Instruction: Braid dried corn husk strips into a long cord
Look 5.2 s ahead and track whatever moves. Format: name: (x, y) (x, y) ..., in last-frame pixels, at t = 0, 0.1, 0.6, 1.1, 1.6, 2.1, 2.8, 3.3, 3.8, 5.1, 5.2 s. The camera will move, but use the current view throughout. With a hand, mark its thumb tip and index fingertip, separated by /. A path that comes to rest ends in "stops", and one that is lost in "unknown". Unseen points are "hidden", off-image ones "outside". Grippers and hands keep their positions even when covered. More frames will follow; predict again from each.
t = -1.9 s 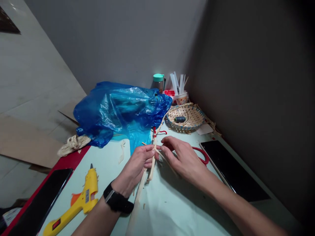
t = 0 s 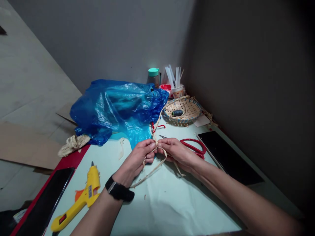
left hand: (160, 144)/(158, 146) (160, 144)/(158, 146) (159, 149)/(157, 153) (158, 151)/(153, 150) (157, 150)/(153, 149) (156, 168)/(162, 165) (160, 149)/(159, 148) (158, 150)/(159, 155) (158, 151)/(159, 156) (161, 152)/(160, 154) (161, 152)/(160, 155)
right hand: (154, 144)/(159, 151) (155, 144)/(158, 151) (161, 149)/(161, 151) (157, 148)/(162, 154) (155, 149)/(158, 158) (155, 147)/(150, 154) (157, 152)/(155, 157) (161, 166)/(155, 161) (154, 147)/(156, 157) (156, 152)/(157, 163) (157, 153)/(158, 164)

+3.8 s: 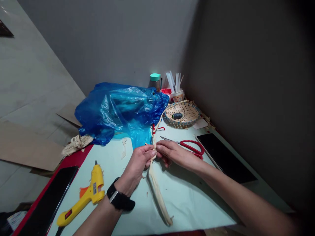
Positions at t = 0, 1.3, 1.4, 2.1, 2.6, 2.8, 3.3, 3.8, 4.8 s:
red-handled scissors: (187, 146) (187, 146) (187, 146) (187, 146) (187, 146) (187, 146) (183, 145) (181, 147) (174, 158)
left hand: (161, 151)/(162, 155) (163, 151)/(163, 154) (164, 152)/(163, 155) (162, 152)/(161, 157) (160, 150)/(157, 155) (161, 150)/(158, 157) (160, 149)/(157, 153) (159, 147)/(154, 152) (156, 150)/(154, 150)
right hand: (157, 147)/(159, 156) (159, 151)/(160, 162) (159, 152)/(161, 162) (162, 154)/(166, 158) (168, 158)/(174, 169) (171, 163)/(175, 177) (187, 148)/(186, 158) (191, 153)/(188, 146) (177, 164)/(175, 149)

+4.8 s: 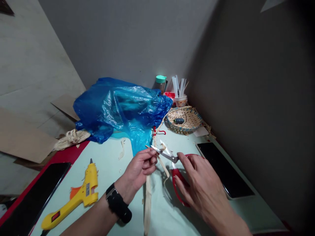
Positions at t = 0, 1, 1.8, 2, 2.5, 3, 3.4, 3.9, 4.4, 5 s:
braided corn husk cord: (153, 144) (153, 145) (154, 147) (154, 147) (153, 147) (152, 146) (149, 143) (151, 145) (153, 145) (155, 150)
red-handled scissors: (175, 165) (201, 175) (185, 178) (183, 178) (185, 181) (207, 162) (186, 150) (191, 153) stops
left hand: (157, 155)/(155, 155) (158, 154)/(154, 157) (157, 153)/(154, 156) (158, 153)/(154, 157) (159, 154)/(154, 159) (158, 153)/(154, 159) (153, 150)/(147, 153) (156, 151)/(153, 160) (158, 155)/(156, 163) (160, 157)/(156, 165)
right hand: (177, 171)/(176, 156) (202, 186)/(199, 172) (188, 185)/(185, 169) (186, 184)/(183, 168) (188, 183)/(182, 172) (210, 172)/(209, 161) (195, 157)/(188, 153) (157, 183)/(155, 162) outside (162, 160)/(164, 167)

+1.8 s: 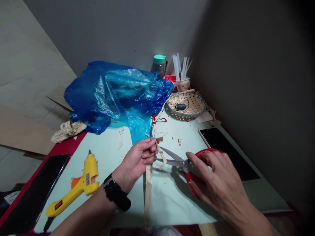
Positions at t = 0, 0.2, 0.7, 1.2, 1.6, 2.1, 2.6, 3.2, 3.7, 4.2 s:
red-handled scissors: (187, 165) (185, 166) (187, 169) (211, 148) (188, 137) (194, 139) stops
left hand: (157, 141)/(154, 145) (158, 141)/(154, 145) (159, 142)/(154, 147) (158, 141)/(154, 148) (152, 138)/(146, 142) (156, 139)/(153, 148) (158, 143)/(156, 151) (160, 145)/(157, 154) (164, 144)/(159, 152) (163, 142)/(161, 147)
right hand: (190, 172)/(187, 156) (188, 171)/(185, 156) (190, 170)/(184, 160) (214, 158)/(213, 147) (197, 143)/(190, 140) (158, 170)/(155, 150) outside/(192, 221) (163, 148)/(165, 155) (165, 146)/(167, 155) (162, 147)/(164, 156)

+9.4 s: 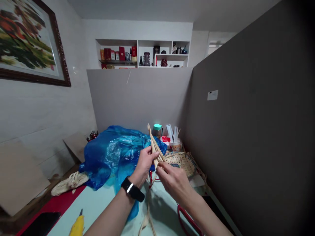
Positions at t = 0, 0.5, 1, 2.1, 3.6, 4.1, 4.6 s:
wide dried corn husk: (156, 149) (167, 164) (171, 166) (170, 169) (203, 154) (173, 171) (171, 172)
narrow corn husk strips: hidden hidden hidden hidden (143, 157) (158, 162) (159, 163)
left hand: (162, 150)/(162, 150) (171, 167)/(167, 166) (170, 166)/(169, 165) (169, 168)/(168, 171) (150, 159)/(148, 157) (169, 162)/(164, 163) (170, 165)/(165, 165)
right hand: (161, 172)/(156, 172) (167, 163)/(164, 162) (171, 163)/(166, 159) (169, 166)/(167, 166) (198, 149)/(200, 158) (169, 164)/(169, 161) (168, 165)/(169, 166)

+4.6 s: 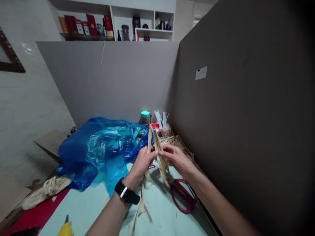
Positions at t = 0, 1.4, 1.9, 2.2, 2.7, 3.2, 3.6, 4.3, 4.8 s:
wide dried corn husk: (162, 158) (160, 161) (161, 162) (161, 161) (160, 148) (190, 153) (166, 160) (159, 161) (158, 160)
narrow corn husk strips: (149, 151) (149, 153) (149, 154) (149, 153) (144, 148) (127, 145) (147, 153) stops
left hand: (161, 152)/(156, 152) (159, 154)/(158, 155) (161, 154)/(158, 155) (161, 153)/(157, 154) (151, 151)/(148, 151) (132, 143)/(127, 146) (154, 148)/(152, 148) (162, 154)/(158, 153) (161, 154)/(157, 153)
right hand: (159, 153)/(160, 153) (159, 155)/(158, 155) (158, 153)/(158, 155) (158, 153)/(159, 155) (164, 160)/(162, 159) (185, 144)/(185, 146) (162, 149)/(163, 147) (158, 151)/(161, 153) (160, 151)/(160, 151)

